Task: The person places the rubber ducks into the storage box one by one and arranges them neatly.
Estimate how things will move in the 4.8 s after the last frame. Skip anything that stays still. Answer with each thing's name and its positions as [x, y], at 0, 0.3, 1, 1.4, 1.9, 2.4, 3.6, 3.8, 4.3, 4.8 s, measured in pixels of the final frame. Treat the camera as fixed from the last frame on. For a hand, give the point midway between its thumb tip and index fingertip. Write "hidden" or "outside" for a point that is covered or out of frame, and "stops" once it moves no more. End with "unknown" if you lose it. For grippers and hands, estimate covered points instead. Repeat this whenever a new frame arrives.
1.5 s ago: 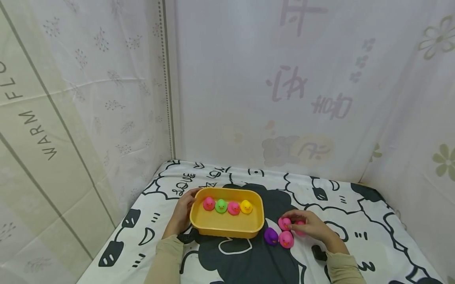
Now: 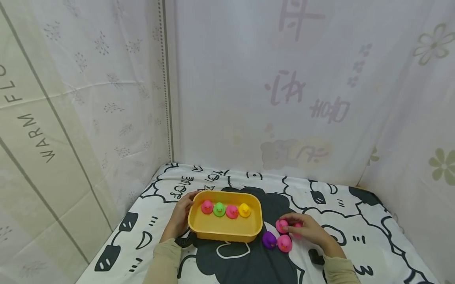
pink rubber duck: [282, 226] [282, 225] [282, 221] [277, 212] [257, 198] [228, 202] [206, 223] stops
right hand: [278, 226] [278, 225] [278, 220] [273, 212] [252, 198] [221, 202] [197, 223] [196, 224] [213, 211] [268, 216]

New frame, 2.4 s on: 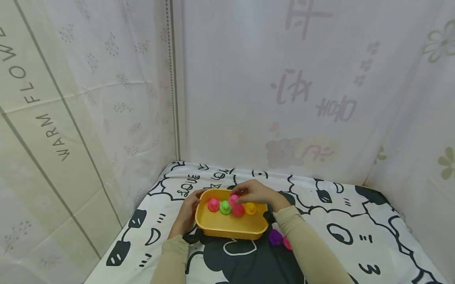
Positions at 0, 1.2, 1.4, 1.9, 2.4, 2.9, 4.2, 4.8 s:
pink rubber duck: [234, 200] [212, 221] stops
right hand: [228, 200] [204, 220] [203, 221] [220, 209] [274, 214] [300, 224] stops

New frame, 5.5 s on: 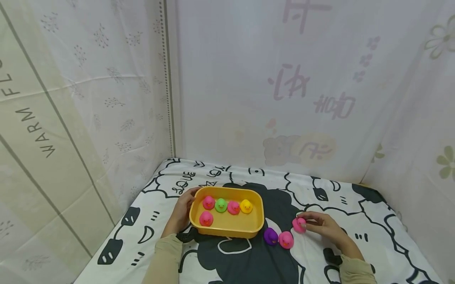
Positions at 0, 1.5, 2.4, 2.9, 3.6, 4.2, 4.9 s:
pink rubber duck: [299, 225] [297, 224] [272, 201] [251, 199] [224, 211] [221, 221] [220, 221]
right hand: [296, 223] [293, 221] [267, 199] [243, 197] [215, 209] [212, 220] [219, 211]

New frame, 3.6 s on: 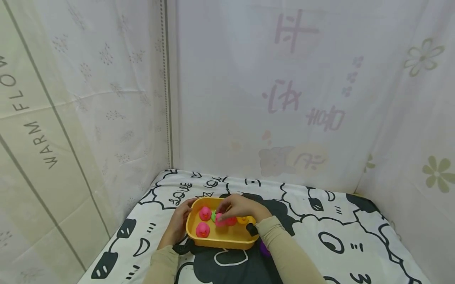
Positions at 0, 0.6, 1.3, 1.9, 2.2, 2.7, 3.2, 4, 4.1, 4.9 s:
pink rubber duck: [220, 220] [218, 230] stops
purple rubber duck: [264, 249] [264, 249] [264, 249] [264, 249] [264, 249] [264, 249] [268, 247] [266, 248] [267, 247] [269, 239]
right hand: [212, 218] [209, 229] [216, 220] [245, 214] [261, 220] [269, 239] [268, 246] [264, 248] [264, 246] [266, 240]

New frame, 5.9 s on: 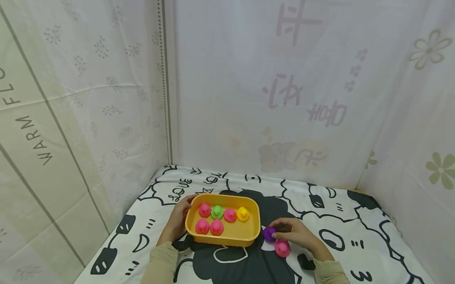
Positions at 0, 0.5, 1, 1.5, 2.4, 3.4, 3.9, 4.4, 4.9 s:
purple rubber duck: [270, 234] [270, 233] [271, 219] [254, 211] [232, 226] stops
right hand: [267, 233] [267, 231] [270, 219] [251, 211] [227, 226] [226, 230] [224, 229] [228, 224] [246, 219]

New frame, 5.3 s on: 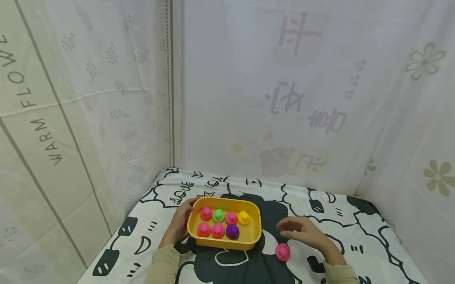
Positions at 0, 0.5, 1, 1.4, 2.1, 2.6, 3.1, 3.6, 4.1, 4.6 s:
pink rubber duck: [283, 252] [283, 252] [283, 251] [284, 245] [284, 241] [284, 241] [284, 240] [281, 233] [268, 220] [251, 225]
right hand: [275, 232] [280, 244] [278, 249] [278, 242] [278, 241] [278, 241] [278, 238] [276, 232] [262, 219] [243, 224]

